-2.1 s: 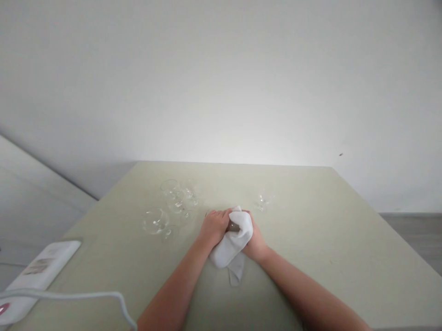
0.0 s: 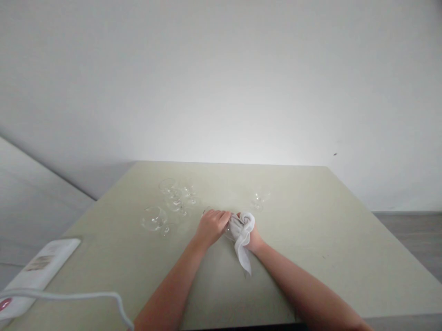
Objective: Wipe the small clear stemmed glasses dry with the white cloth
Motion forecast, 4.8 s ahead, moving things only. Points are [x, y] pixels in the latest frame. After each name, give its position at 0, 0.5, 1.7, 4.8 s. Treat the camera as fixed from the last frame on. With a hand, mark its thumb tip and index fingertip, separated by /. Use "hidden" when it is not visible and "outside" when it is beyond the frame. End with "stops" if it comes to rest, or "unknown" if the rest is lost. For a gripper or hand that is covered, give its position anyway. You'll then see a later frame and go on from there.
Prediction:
small clear stemmed glass: [229, 227] [229, 216] [216, 204] [261, 208]
small clear stemmed glass: [155, 221] [155, 221] [155, 221] [221, 230]
left hand: [229, 219]/[228, 221] [233, 226]/[230, 211] [225, 212]/[222, 201] [212, 229]/[215, 225]
right hand: [233, 230]/[236, 228] [232, 221]/[227, 216] unknown

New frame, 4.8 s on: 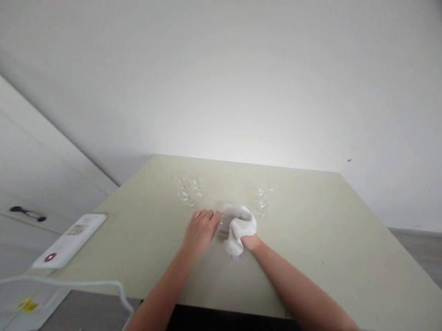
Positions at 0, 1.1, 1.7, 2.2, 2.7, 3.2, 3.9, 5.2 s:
left hand: [215, 220]/[217, 217] [223, 218]/[225, 216] [219, 214]/[221, 215] [221, 214]/[222, 215] [221, 213]/[222, 213] [225, 217]/[226, 214] [225, 214]/[226, 213] [228, 219]/[229, 217]
right hand: [229, 226]/[229, 214] [228, 228]/[227, 220] [223, 237]/[225, 213] [223, 236]/[226, 213] [225, 230]/[227, 213] [226, 228]/[226, 213] [229, 224]/[227, 219] unknown

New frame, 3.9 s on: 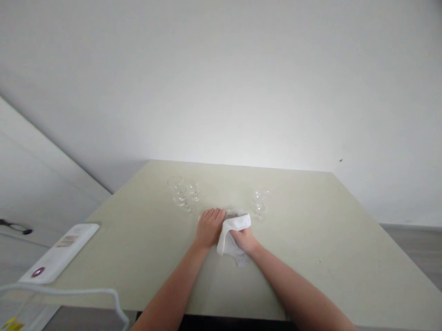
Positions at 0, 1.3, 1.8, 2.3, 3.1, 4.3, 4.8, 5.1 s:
white cloth: [232, 234] hidden hidden [236, 235] [241, 228] [232, 244] stops
left hand: [223, 218]/[224, 216] [226, 223]/[227, 221] [224, 221]/[225, 221] [222, 220]/[224, 221] [237, 231]/[233, 216] [227, 218]/[231, 217] stops

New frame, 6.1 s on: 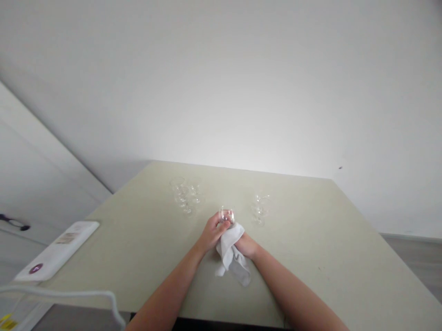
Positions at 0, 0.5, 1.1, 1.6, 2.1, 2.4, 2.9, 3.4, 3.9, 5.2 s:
left hand: [229, 222]/[231, 222] [230, 222]/[231, 223] [230, 223]/[232, 223] [230, 223]/[232, 222] [230, 222]/[232, 220] [231, 222]/[232, 221] [230, 222]/[233, 221] [231, 222]/[233, 222] [230, 222]/[233, 221] [234, 227]/[232, 212]

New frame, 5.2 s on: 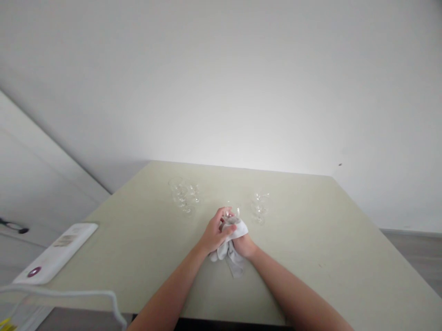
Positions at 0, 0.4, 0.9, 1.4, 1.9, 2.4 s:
white cloth: [231, 241] [232, 235] [235, 233] [229, 240] stops
small clear stemmed glass: [231, 215] [215, 207] [230, 220] [227, 221] stops
left hand: [234, 226]/[232, 211] [224, 215]/[218, 202] [225, 225]/[231, 210] [224, 220]/[230, 213] [222, 221]/[226, 216] [224, 221]/[226, 219]
right hand: [226, 228]/[218, 224] [232, 225]/[223, 220] [225, 235]/[230, 217] [231, 228]/[232, 226] [222, 238]/[228, 216] [224, 234]/[227, 219]

